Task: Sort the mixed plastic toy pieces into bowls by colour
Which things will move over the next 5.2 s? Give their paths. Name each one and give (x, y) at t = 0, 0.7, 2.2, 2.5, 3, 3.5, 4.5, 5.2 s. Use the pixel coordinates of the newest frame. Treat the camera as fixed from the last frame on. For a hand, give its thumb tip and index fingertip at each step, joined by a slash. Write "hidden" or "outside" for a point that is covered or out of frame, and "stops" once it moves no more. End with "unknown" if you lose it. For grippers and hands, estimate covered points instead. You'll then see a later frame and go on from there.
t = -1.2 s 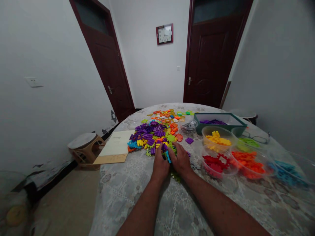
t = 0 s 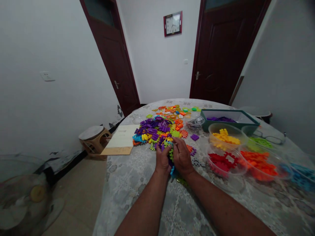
first handful of mixed toy pieces: (169, 149) (167, 151) hidden (162, 146) (164, 151) (165, 153) (167, 155) (168, 154)
blue open-centred toy piece: hidden hidden (179, 141) (234, 148) hidden hidden hidden hidden
blue toothed toy piece: hidden hidden hidden hidden (172, 145) (171, 147) (182, 152) (293, 167)
yellow ridged toy piece: hidden hidden hidden (172, 139) hidden hidden (170, 153) (173, 153)
left hand: (172, 144)/(163, 138) (162, 144)/(156, 139) unknown
right hand: (176, 146)/(172, 138) (178, 144)/(174, 139) (186, 144)/(186, 144) (240, 152)/(239, 149) (286, 160)/(283, 154) (174, 162)/(167, 151) (189, 164)/(184, 158) (305, 173)/(305, 168)

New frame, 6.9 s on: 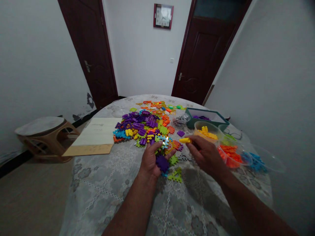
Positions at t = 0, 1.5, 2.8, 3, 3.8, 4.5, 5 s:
first handful of mixed toy pieces: (163, 154) (166, 154) (168, 157) stops
yellow square frame piece: hidden (201, 129) (211, 124) (204, 131) hidden hidden hidden
light blue square toy piece: (163, 140) (168, 143) (174, 147) (173, 146) (188, 146) (259, 157) hidden
dark purple gear piece: (162, 163) (164, 167) (165, 170) (165, 170) (165, 167) (167, 168) (165, 170)
left hand: (163, 142)/(158, 140) (167, 144)/(163, 141) (173, 148)/(170, 143) (172, 148)/(170, 143) (171, 145)/(168, 140) (175, 148)/(169, 143) (166, 138)/(171, 143)
right hand: (189, 144)/(185, 140) (204, 127)/(203, 125) (217, 123)/(215, 121) (207, 128)/(205, 125) (195, 143)/(191, 140) (272, 153)/(266, 146) (218, 152)/(213, 145)

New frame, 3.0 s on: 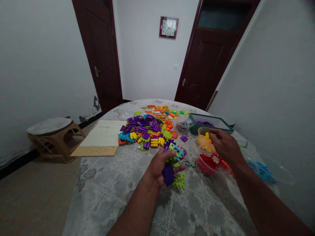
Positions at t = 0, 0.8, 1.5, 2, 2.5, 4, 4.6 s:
first handful of mixed toy pieces: (171, 161) (170, 160) (171, 162) (172, 162) (170, 163) (175, 172) (171, 168)
light blue square toy piece: (177, 151) (192, 151) (265, 166) hidden hidden hidden hidden
purple square frame piece: hidden hidden hidden (174, 146) (173, 146) (182, 151) (211, 119)
purple ridged toy piece: hidden hidden hidden hidden hidden (179, 164) (172, 158)
dark purple gear piece: (168, 174) (169, 171) (170, 173) (169, 174) (168, 176) (171, 183) (169, 178)
left hand: (176, 153)/(174, 148) (175, 149)/(171, 145) (179, 153)/(173, 148) (170, 143)/(175, 147) (170, 146)/(174, 147) (184, 154)/(184, 153) (168, 144)/(175, 149)
right hand: (211, 134)/(208, 131) (199, 148)/(194, 146) (279, 162)/(273, 156) (222, 159)/(217, 152) (177, 159)/(176, 151) (185, 152)/(180, 147) (210, 119)/(212, 115)

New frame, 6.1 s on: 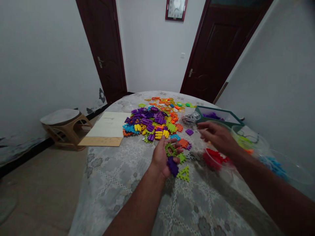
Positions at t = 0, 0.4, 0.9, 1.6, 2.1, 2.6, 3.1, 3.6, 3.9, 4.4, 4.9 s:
first handful of mixed toy pieces: (172, 157) (170, 155) (176, 151) (180, 150) (188, 156) hidden hidden hidden hidden hidden hidden
dark purple gear piece: (173, 167) (172, 168) (197, 152) hidden hidden hidden hidden hidden hidden hidden hidden
lime green square frame piece: (171, 150) (170, 149) (176, 151) (180, 150) (199, 155) (281, 156) (277, 149) hidden hidden hidden hidden
lime green triangle piece: (184, 174) (184, 174) (184, 174) (184, 174) (184, 174) (184, 174) (184, 174) (184, 174) (184, 174) (185, 175) (179, 164)
left hand: (164, 136)/(175, 139) (166, 137)/(176, 140) (175, 147)/(177, 140) (181, 149)/(183, 142) (191, 149)/(189, 143) (193, 146)/(186, 143) (189, 146)/(185, 143) (191, 150)/(185, 142) (183, 149)/(181, 142) (187, 163)/(186, 142) (186, 173)/(179, 148)
right hand: (201, 131)/(197, 127) (179, 174)/(169, 157) (202, 152)/(199, 151) (194, 152)/(189, 145) (205, 156)/(200, 149) (293, 160)/(289, 153) (287, 152)/(283, 146) (217, 176)/(209, 161) (200, 185)/(191, 168) (200, 183)/(192, 171) (193, 173)/(189, 159)

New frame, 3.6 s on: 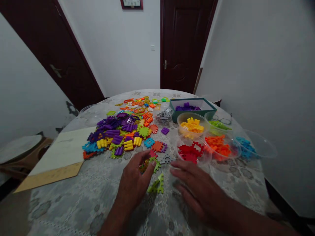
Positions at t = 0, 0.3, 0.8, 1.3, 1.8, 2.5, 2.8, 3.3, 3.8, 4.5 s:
lime green triangle piece: (157, 186) (157, 186) (161, 188) (157, 173) hidden hidden hidden hidden hidden hidden
second handful of mixed toy pieces: (154, 159) (154, 159) (155, 158) (154, 163) (144, 164) (147, 154) (146, 159) (144, 161) (141, 158) (139, 165)
left hand: (156, 162)/(152, 153) (151, 161)/(149, 152) (158, 175)/(155, 151) (162, 184)/(151, 157) (148, 173)/(141, 157) (145, 170)/(139, 159) (152, 179)/(140, 155) (151, 176)/(138, 151) (144, 168)/(137, 150) (139, 162)/(138, 153)
right hand: (184, 189)/(173, 174) (176, 195)/(165, 179) (178, 192)/(166, 182) (169, 182)/(163, 167) (148, 172)/(141, 163) (154, 137)/(158, 135) (146, 152)/(147, 148) (145, 157)/(144, 151) (142, 155)/(141, 148) (136, 154)/(135, 155)

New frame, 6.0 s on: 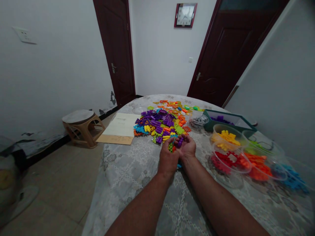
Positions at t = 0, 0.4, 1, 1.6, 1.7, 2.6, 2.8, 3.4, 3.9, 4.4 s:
second handful of mixed toy pieces: (176, 144) (173, 146) (171, 149) (171, 148) (170, 147) (173, 146) (176, 146) (176, 148) (170, 142) (170, 140)
purple open square toy piece: hidden (185, 164) (186, 165) (180, 152) (177, 154) hidden hidden (182, 148) (167, 141) hidden
small purple ridged toy piece: (180, 141) (189, 141) hidden hidden hidden (192, 161) (187, 160) hidden hidden hidden
left hand: (178, 153)/(175, 139) (170, 147)/(166, 136) (169, 148)/(165, 136) (167, 146)/(163, 135) (167, 146)/(163, 134) (167, 145)/(163, 135) (173, 149)/(169, 138) (180, 146)/(175, 138) (168, 139)/(163, 132) (169, 138)/(163, 131)
right hand: (185, 133)/(183, 136) (188, 132)/(187, 134) (185, 171)/(184, 162) (179, 156)/(181, 151) (173, 158)/(176, 151) (186, 147)/(185, 146) (182, 146)/(185, 143) (175, 149)/(179, 140) (182, 183)/(173, 174) (183, 198)/(172, 187)

